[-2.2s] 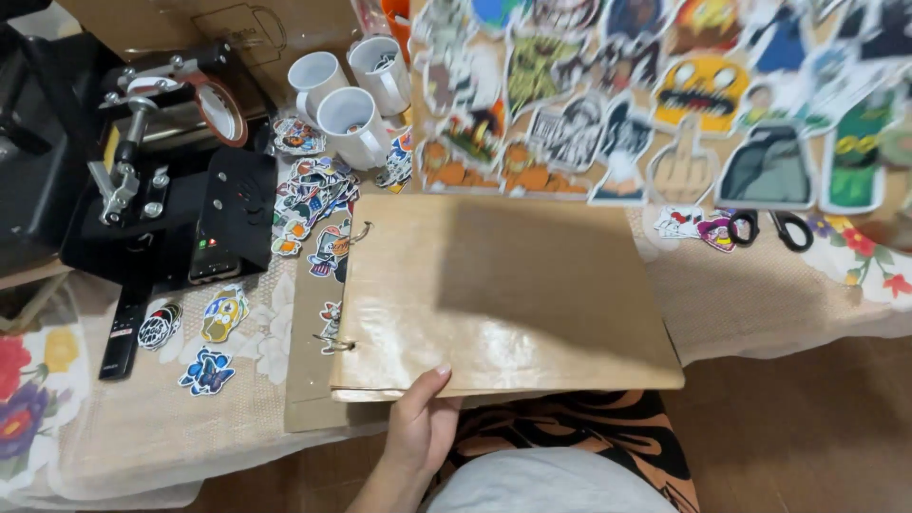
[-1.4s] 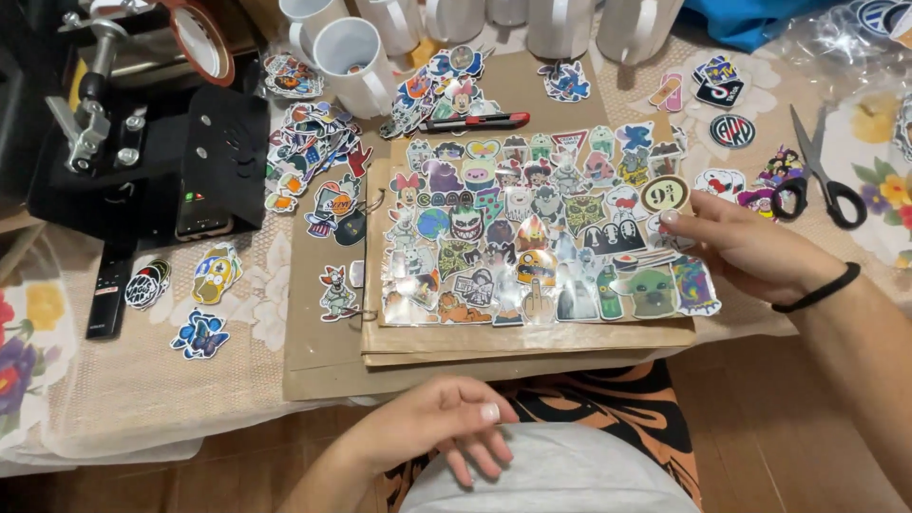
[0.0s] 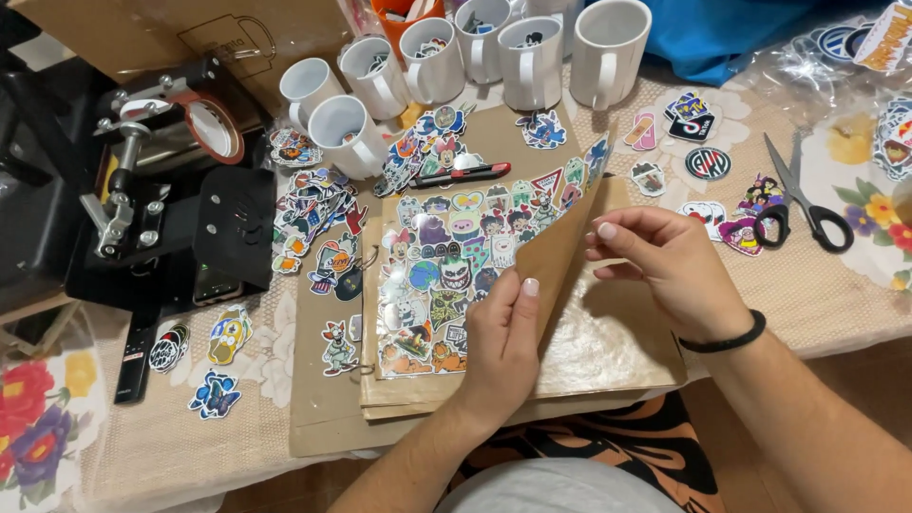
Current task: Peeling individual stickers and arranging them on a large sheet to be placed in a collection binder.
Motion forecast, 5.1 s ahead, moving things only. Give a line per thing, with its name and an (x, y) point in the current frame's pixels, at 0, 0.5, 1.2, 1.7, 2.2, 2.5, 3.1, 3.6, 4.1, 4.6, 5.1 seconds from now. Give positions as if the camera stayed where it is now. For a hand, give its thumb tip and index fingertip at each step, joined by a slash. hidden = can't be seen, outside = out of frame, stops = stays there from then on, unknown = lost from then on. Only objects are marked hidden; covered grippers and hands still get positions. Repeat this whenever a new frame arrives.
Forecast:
sticker-covered brown sheet: (492, 264) (493, 268) (487, 281) (469, 282) (486, 286) (478, 293) (460, 295) (448, 304) (440, 307) (446, 311) (441, 318)
left hand: (520, 284)/(535, 321) (560, 291)/(546, 326) (344, 379)/(356, 359) (349, 375)/(350, 368) (351, 381)/(349, 378) (348, 383)/(351, 377) (356, 382)/(355, 381) (346, 385)/(347, 383) stops

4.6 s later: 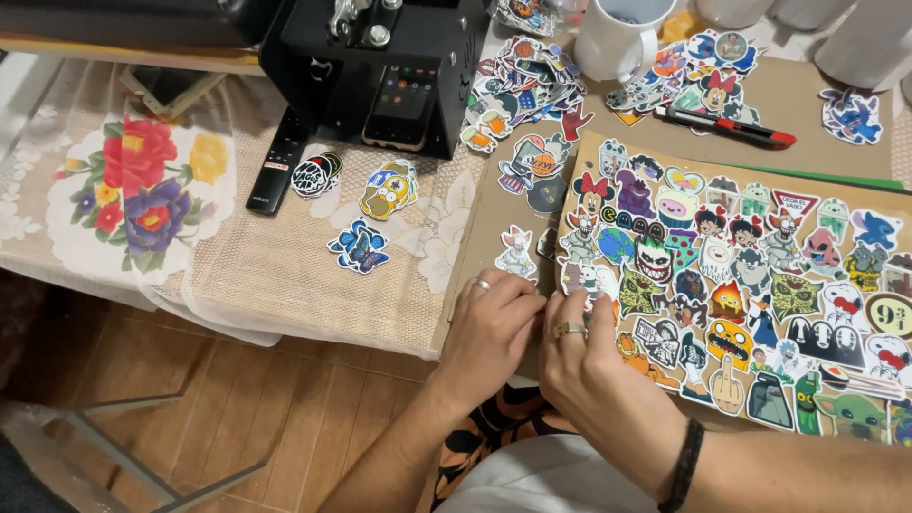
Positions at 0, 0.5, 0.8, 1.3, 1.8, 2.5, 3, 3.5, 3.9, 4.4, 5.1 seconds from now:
sticker-covered brown sheet: (744, 288) (748, 295) (755, 300) (762, 301) (793, 310) (781, 293) (778, 295) (760, 305) (781, 301) stops
ring binder with brown pages: (738, 302) (741, 303) (742, 305) (749, 304) (760, 307) (779, 298) (779, 296) (785, 301) (766, 305) (769, 296) (773, 302)
left hand: (536, 308)/(544, 307) (545, 312)/(547, 311) (537, 307)/(543, 311) (546, 310)/(549, 308) (551, 311)/(552, 311) (547, 313)/(559, 308) (547, 314)/(561, 312) (548, 310)/(571, 304) (582, 200)/(589, 177) (583, 164)/(593, 163) (583, 166)/(595, 142)
right hand: (554, 361)/(555, 297) (542, 352)/(558, 307) (557, 346)/(570, 313) (549, 364)/(561, 309) (594, 372)/(576, 313) (833, 412)/(816, 354) (842, 418)/(860, 341) (851, 415)/(869, 317) (648, 186)/(626, 170) (636, 156)/(615, 137) (650, 145)/(638, 112)

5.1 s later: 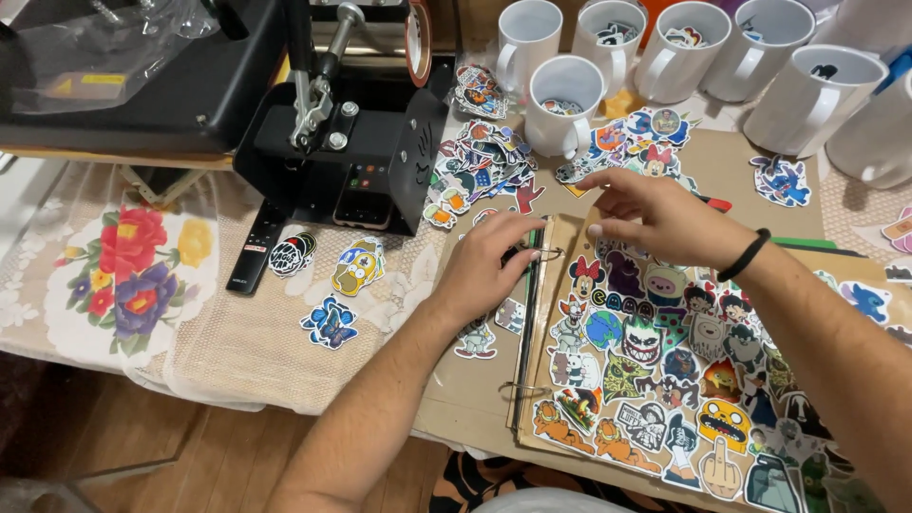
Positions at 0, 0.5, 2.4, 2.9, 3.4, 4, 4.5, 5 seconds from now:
sticker-covered brown sheet: (730, 368) (691, 317) (693, 325) (655, 307) (695, 310) (674, 305) stops
left hand: (535, 247)/(543, 226) (552, 358)/(549, 359) (513, 390)/(529, 344) (519, 368)/(528, 342) (521, 363)/(525, 349) (521, 358)/(523, 342) (523, 352)/(524, 335) (514, 352)/(510, 306)
right hand: (593, 228)/(581, 197) (558, 194)/(550, 166) unknown

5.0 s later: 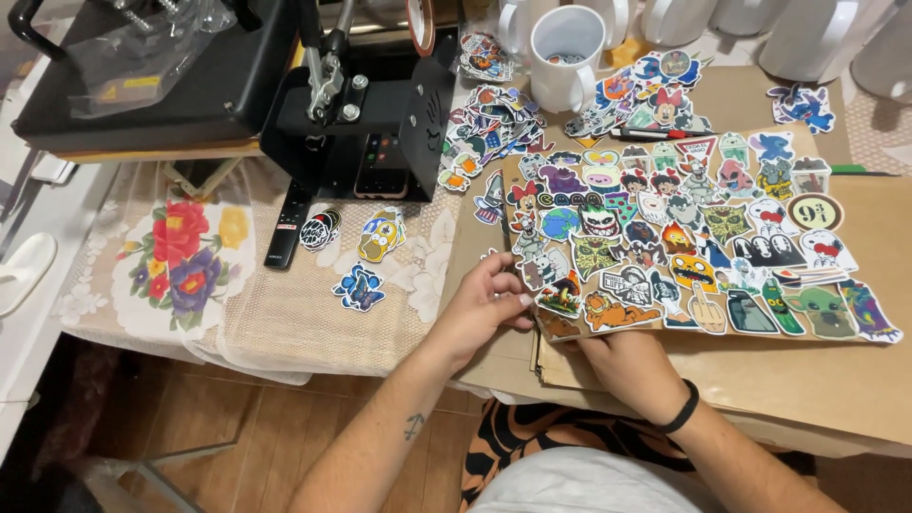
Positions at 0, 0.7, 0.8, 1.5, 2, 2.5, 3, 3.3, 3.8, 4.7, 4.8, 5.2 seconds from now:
sticker-covered brown sheet: (684, 235) (565, 278) (513, 289) (353, 294) stops
ring binder with brown pages: (738, 296) (738, 296) (738, 296) (738, 296) (724, 294) (817, 291) (797, 290) (837, 292) (790, 298) (806, 306) (820, 304) (764, 299)
left hand: (527, 298)/(522, 257) (388, 336)/(390, 285) (328, 351)/(332, 299) (213, 317)/(205, 294) (770, 439)/(776, 356) (682, 301)/(722, 248) (826, 407)/(804, 349) (747, 298)/(744, 287) (795, 381)/(813, 355) (824, 414)/(802, 364) (778, 361)/(793, 354) (787, 358)/(806, 341)
right hand: (568, 320)/(577, 316) (668, 395)/(660, 354) (691, 416)/(669, 329) (539, 399)/(518, 339) outside/(867, 391) outside outside outside outside outside outside outside/(900, 409)

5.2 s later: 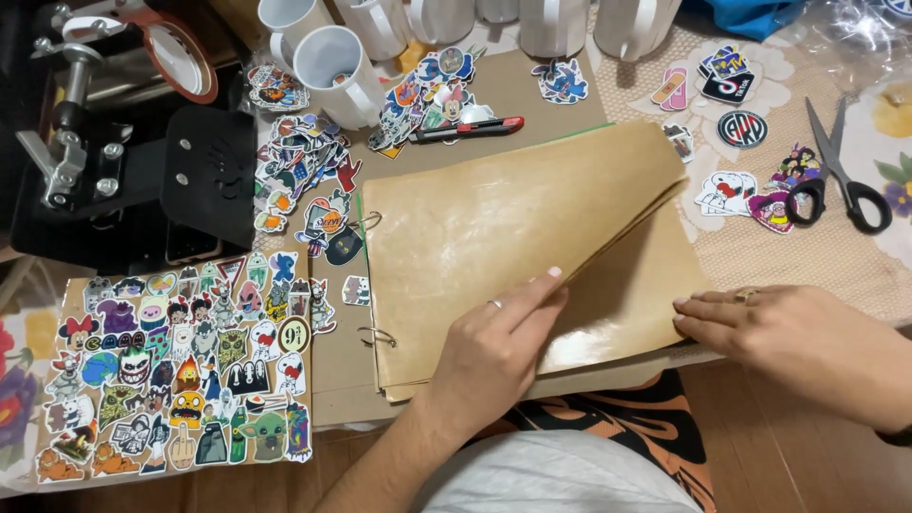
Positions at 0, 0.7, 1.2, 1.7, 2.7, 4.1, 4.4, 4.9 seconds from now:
left hand: (548, 315)/(560, 294) (498, 298)/(514, 253) (576, 321)/(565, 317) (503, 297)/(539, 266) (578, 328)/(572, 301) (585, 339)/(580, 317) (587, 352)/(578, 322) (573, 344)/(564, 338)
right hand: (737, 343)/(682, 319) (699, 327)/(681, 276) (705, 276)/(713, 248) (745, 326)/(686, 300) (702, 268)/(714, 263) (732, 327)/(680, 303) (718, 343)/(673, 312) (720, 331)/(672, 306)

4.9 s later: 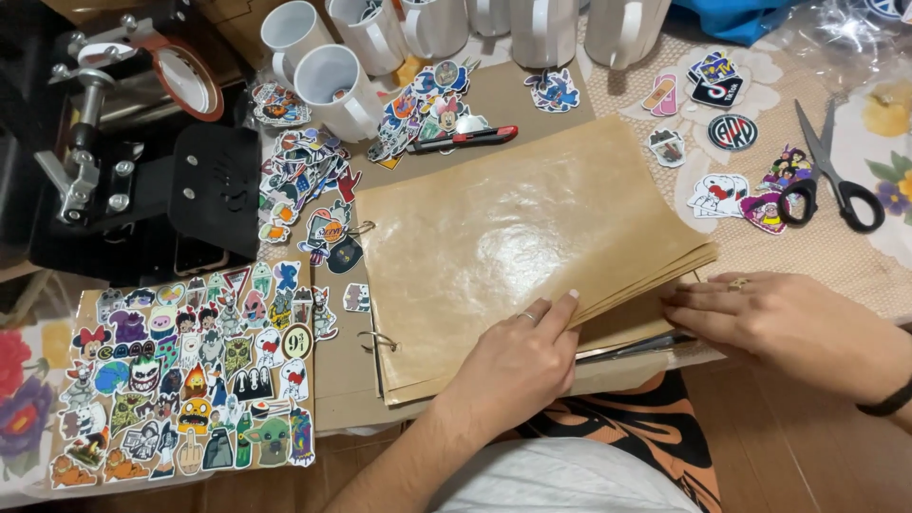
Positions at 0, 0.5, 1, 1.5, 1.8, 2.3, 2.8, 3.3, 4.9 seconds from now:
left hand: (566, 350)/(557, 345) (556, 331)/(560, 320) (530, 312)/(556, 272) (570, 336)/(558, 338) (501, 313)/(548, 265) (567, 375)/(564, 324) (533, 331)/(546, 318) (553, 326)/(562, 309) (504, 328)/(563, 285)
right hand: (713, 336)/(664, 312) (680, 284)/(715, 254) (682, 335)/(673, 264) (707, 302)/(681, 288) (679, 314)/(690, 214) (705, 345)/(671, 322) (714, 299)/(687, 208) (693, 246)/(716, 233) (696, 160)/(621, 224)

